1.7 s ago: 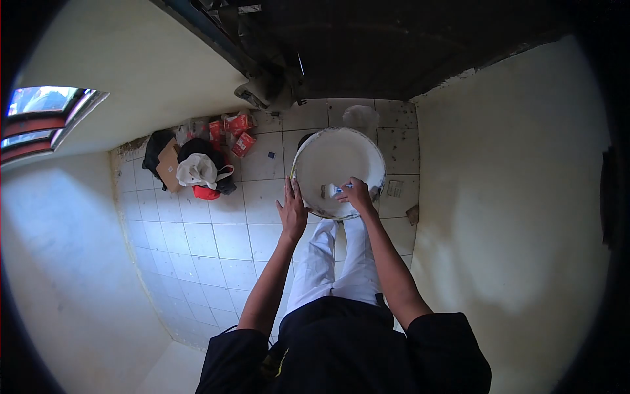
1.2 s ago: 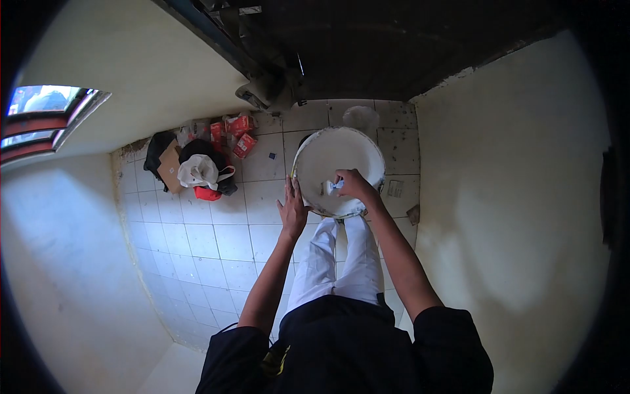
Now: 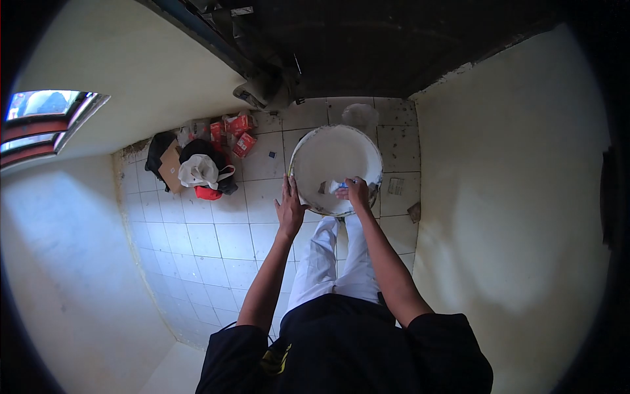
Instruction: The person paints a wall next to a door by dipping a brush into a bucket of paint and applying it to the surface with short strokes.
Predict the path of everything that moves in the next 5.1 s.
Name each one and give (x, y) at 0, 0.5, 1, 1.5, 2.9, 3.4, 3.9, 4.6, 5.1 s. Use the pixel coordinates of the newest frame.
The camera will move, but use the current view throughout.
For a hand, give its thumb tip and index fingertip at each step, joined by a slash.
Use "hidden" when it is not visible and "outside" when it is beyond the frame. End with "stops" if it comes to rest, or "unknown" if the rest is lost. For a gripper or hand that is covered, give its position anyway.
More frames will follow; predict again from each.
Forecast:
blue-handled paintbrush: (336, 187) (332, 187) (330, 185) (332, 184) (359, 191) (474, 211) hidden hidden hidden
left hand: (307, 207)/(292, 176) (308, 207)/(292, 176) (308, 207)/(293, 175) (308, 206)/(292, 175) (328, 198)/(325, 173) (439, 174)/(443, 166) (559, 180)/(561, 180) (577, 185)/(577, 188) (563, 190)/(564, 193)
right hand: (345, 177)/(345, 180) (335, 182)/(336, 184) (330, 181)/(333, 181) (334, 179)/(336, 181) (362, 195)/(366, 190) (479, 220)/(482, 215) unknown

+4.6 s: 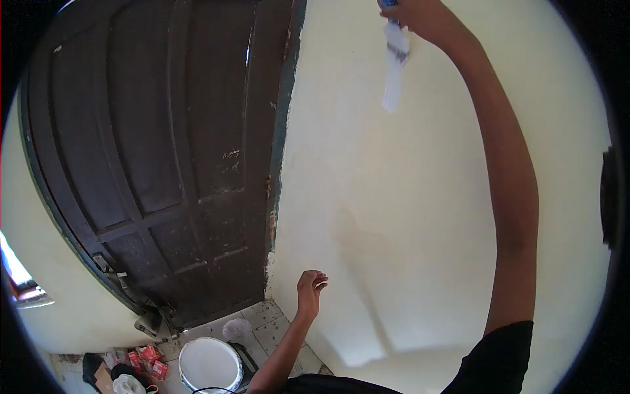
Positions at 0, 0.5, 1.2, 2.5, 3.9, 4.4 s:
blue-handled paintbrush: (395, 30) (349, 182) (347, 72) (317, 243) (348, 195) (318, 284)
left hand: (313, 274)/(317, 275) (312, 286)/(316, 286) (314, 286)/(318, 287) (303, 290)/(307, 290) (301, 302)/(303, 301) (285, 308)/(288, 308)
right hand: (387, 16)/(384, 6) (319, 203)/(317, 200) (359, 75)/(342, 67) (323, 247)/(317, 238) (323, 214)/(324, 211) (298, 290)/(297, 287)

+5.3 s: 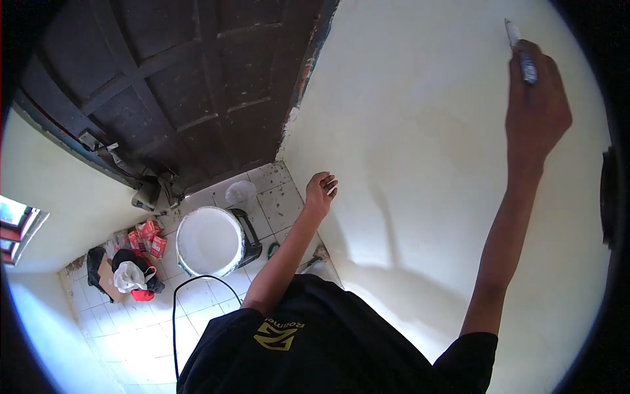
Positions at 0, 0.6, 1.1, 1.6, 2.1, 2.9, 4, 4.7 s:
blue-handled paintbrush: (520, 49) (403, 108) hidden hidden outside hidden hidden outside
right hand: (509, 58)/(510, 41) (403, 114)/(402, 102) unknown

